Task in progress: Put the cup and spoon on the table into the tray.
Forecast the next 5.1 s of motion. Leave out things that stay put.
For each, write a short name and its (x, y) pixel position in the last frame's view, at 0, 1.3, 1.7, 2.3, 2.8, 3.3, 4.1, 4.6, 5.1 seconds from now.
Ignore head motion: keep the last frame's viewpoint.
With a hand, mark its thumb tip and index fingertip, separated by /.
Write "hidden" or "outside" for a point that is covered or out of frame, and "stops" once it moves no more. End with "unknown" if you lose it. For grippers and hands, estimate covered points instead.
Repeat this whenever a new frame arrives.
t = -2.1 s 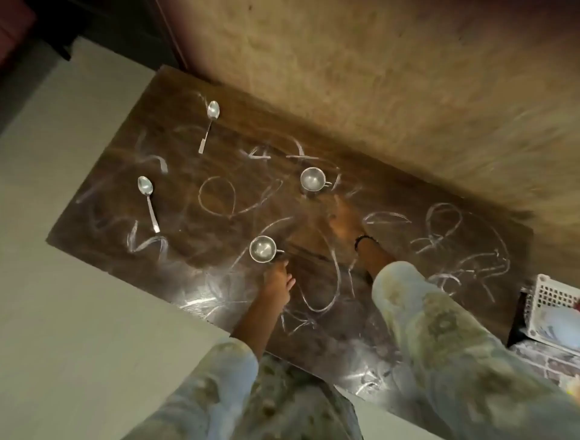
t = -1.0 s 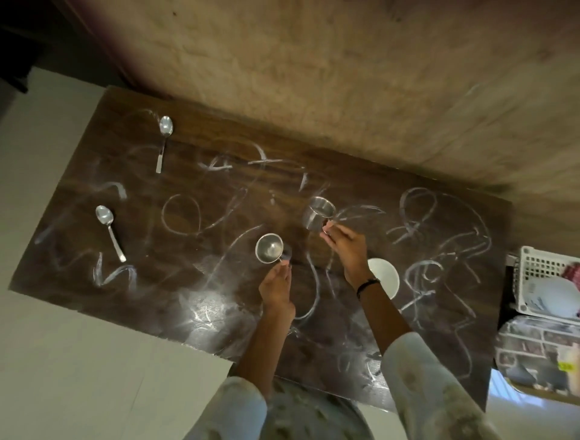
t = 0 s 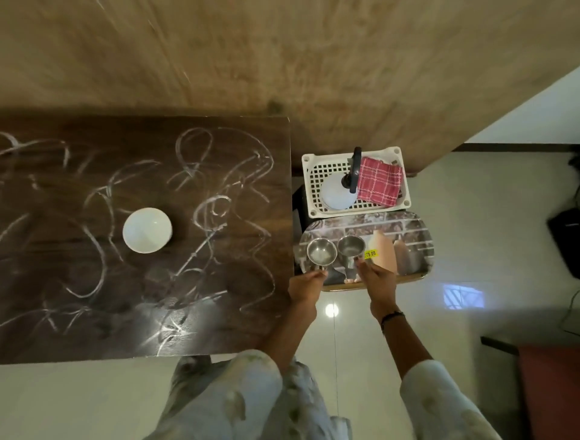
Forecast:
small steel cup: (322, 252) (328, 233) (327, 229) stops
small steel cup: (352, 248) (358, 228) stops
left hand: (327, 270)/(324, 276) (331, 248)/(324, 248) (330, 246)/(325, 245) (287, 243)/(292, 241) (63, 229)/(56, 224) outside outside outside outside
right hand: (358, 260)/(356, 272) (359, 244)/(355, 241) (358, 240)/(353, 240) (344, 226)/(339, 227) (120, 192)/(116, 191) outside outside outside outside

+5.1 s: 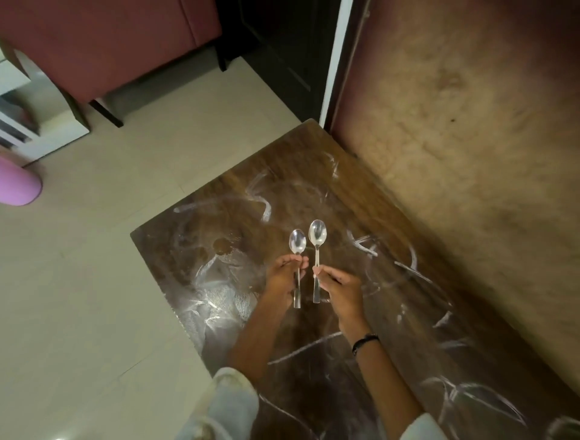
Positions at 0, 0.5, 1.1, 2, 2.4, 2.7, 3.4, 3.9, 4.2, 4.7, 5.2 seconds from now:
steel spoon: (298, 259) (381, 325) outside outside outside outside outside outside stops
steel spoon: (317, 254) (385, 331) outside outside outside outside outside outside stops
left hand: (300, 261)/(303, 260) (385, 341)/(387, 331) outside outside outside outside outside outside outside outside outside
right hand: (315, 273)/(315, 265) (387, 358)/(384, 341) outside outside outside outside outside outside outside outside outside

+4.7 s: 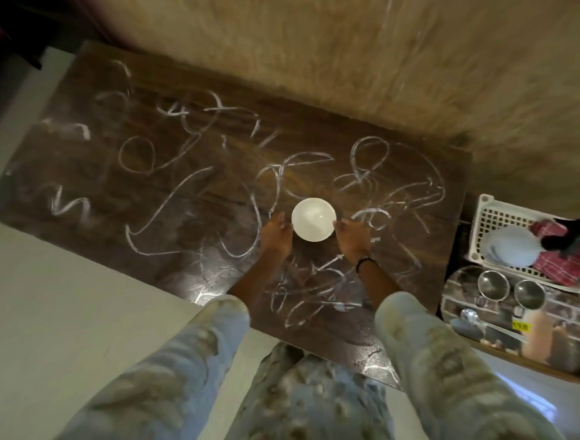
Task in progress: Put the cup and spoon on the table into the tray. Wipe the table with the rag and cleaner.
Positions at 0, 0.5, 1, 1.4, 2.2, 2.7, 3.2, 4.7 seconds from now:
white bowl: (314, 220) (332, 235) (484, 304) (572, 342) (558, 331) stops
white spray bottle with black nozzle: (517, 246) (517, 246) (517, 246) (517, 246) (517, 246) (528, 241) (542, 236) (330, 432)
red checked rag: (557, 257) (557, 257) (557, 257) (557, 257) (557, 257) (558, 249) outside (461, 417)
left hand: (289, 227)/(284, 218) (309, 236)/(311, 229) (462, 308)/(465, 291) (554, 360)/(550, 333) (567, 300)/(547, 285) (567, 260)/(543, 215) outside/(576, 208) (391, 400)/(373, 404)
right hand: (338, 216)/(337, 230) (352, 246)/(351, 236) (515, 320)/(514, 308) outside outside (563, 261)/outside outside (464, 421)/(464, 406)

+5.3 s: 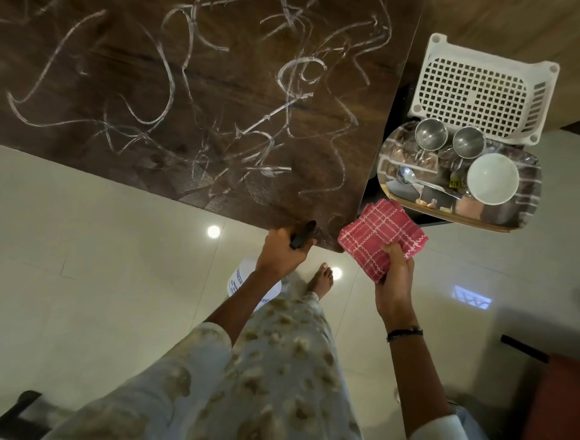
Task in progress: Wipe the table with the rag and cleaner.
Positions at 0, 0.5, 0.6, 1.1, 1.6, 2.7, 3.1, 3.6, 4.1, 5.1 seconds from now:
white spray bottle with black nozzle: (255, 280) (238, 285) (236, 282) (238, 271) (245, 250) (268, 215) (266, 201) (275, 186) (293, 154) (282, 132)
red checked rag: (382, 237) (331, 204) (315, 197) (315, 187) (320, 176) (356, 156) (331, 170) (333, 138) (364, 130) (374, 96)
left hand: (313, 239)/(301, 240) (288, 230)/(276, 231) (288, 229)/(275, 236) (291, 219)/(280, 226) (301, 198)/(288, 209) (328, 160)/(308, 167) (319, 144)/(309, 147) (330, 131)/(314, 140) (360, 106)/(337, 112) (340, 75)/(322, 78)
right hand: (387, 242)/(386, 230) (289, 221)/(321, 194) (279, 220)/(304, 190) (286, 208)/(304, 180) (295, 196)/(308, 170) (329, 175)/(346, 145) (313, 196)/(318, 163) (308, 164)/(315, 134) (337, 150)/(350, 124) (353, 120)/(362, 88)

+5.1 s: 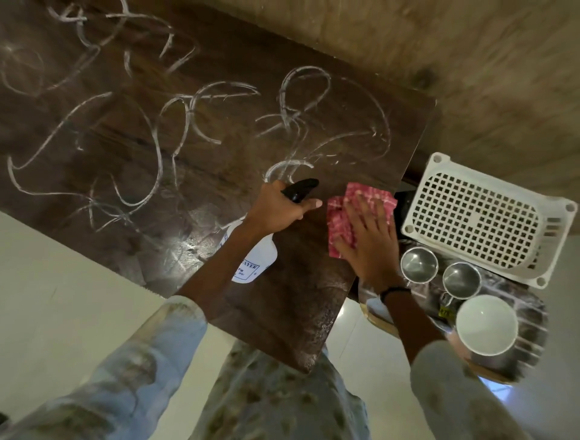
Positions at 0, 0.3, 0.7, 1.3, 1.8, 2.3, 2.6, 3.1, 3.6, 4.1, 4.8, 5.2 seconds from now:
white spray bottle with black nozzle: (251, 249) (261, 241) (298, 209) (280, 188) (273, 190) (250, 190) (236, 174) (227, 148) (198, 137) (187, 140) (183, 194) (174, 209)
red checked rag: (360, 216) (346, 174) (369, 188) (377, 178) (369, 113) (390, 107) (347, 132) (349, 140) (312, 73) (331, 79) (314, 110) (316, 111)
left hand: (319, 201)/(305, 193) (331, 192)/(314, 182) (369, 162)/(354, 149) (357, 145)/(336, 135) (344, 140)/(334, 127) (319, 136)/(314, 121) (306, 126)/(294, 126) (297, 99)/(285, 98) (267, 90)/(259, 91) (256, 95)/(248, 96) (259, 166)/(251, 167) (249, 170)/(237, 175)
right hand: (335, 235)/(350, 200) (316, 191)/(330, 161) (343, 207)/(369, 177) (352, 191)/(374, 167) (339, 132)/(359, 100) (363, 114)/(389, 90) (325, 149)/(340, 120) (327, 155)/(344, 129) (285, 85)/(307, 58) (304, 90)/(328, 63) (292, 126)/(309, 99) (291, 126)/(309, 99)

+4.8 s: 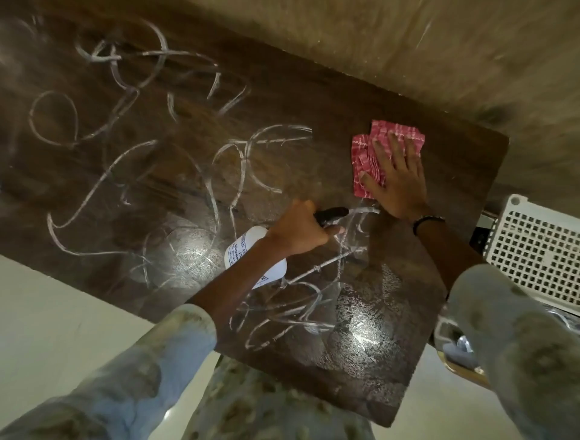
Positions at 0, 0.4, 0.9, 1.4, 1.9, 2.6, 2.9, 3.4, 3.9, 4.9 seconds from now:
white spray bottle with black nozzle: (256, 257) (250, 276) (238, 291) (220, 297) (220, 326) (215, 373) (208, 388) (206, 393) (198, 431) outside
red checked rag: (386, 156) (387, 157) (344, 228) (309, 219) (347, 202) (345, 239) (313, 254) (330, 277) (313, 314) (266, 332)
left hand: (339, 226)/(323, 221) (328, 231)/(311, 232) (312, 245)/(301, 242) (296, 254)/(282, 261) (301, 290)/(291, 276) (298, 335)/(283, 318) (285, 335)/(270, 340) (282, 343)/(275, 324) (275, 376)/(260, 380) (249, 379)/(238, 364)
right hand: (363, 175)/(376, 141) (362, 175)/(375, 141) (329, 254)/(330, 220) (294, 241)/(299, 212) (322, 217)/(335, 187) (331, 260)/(333, 225) (294, 273)/(299, 241) (318, 299)/(318, 264) (305, 341)/(303, 303) (251, 361)/(251, 325)

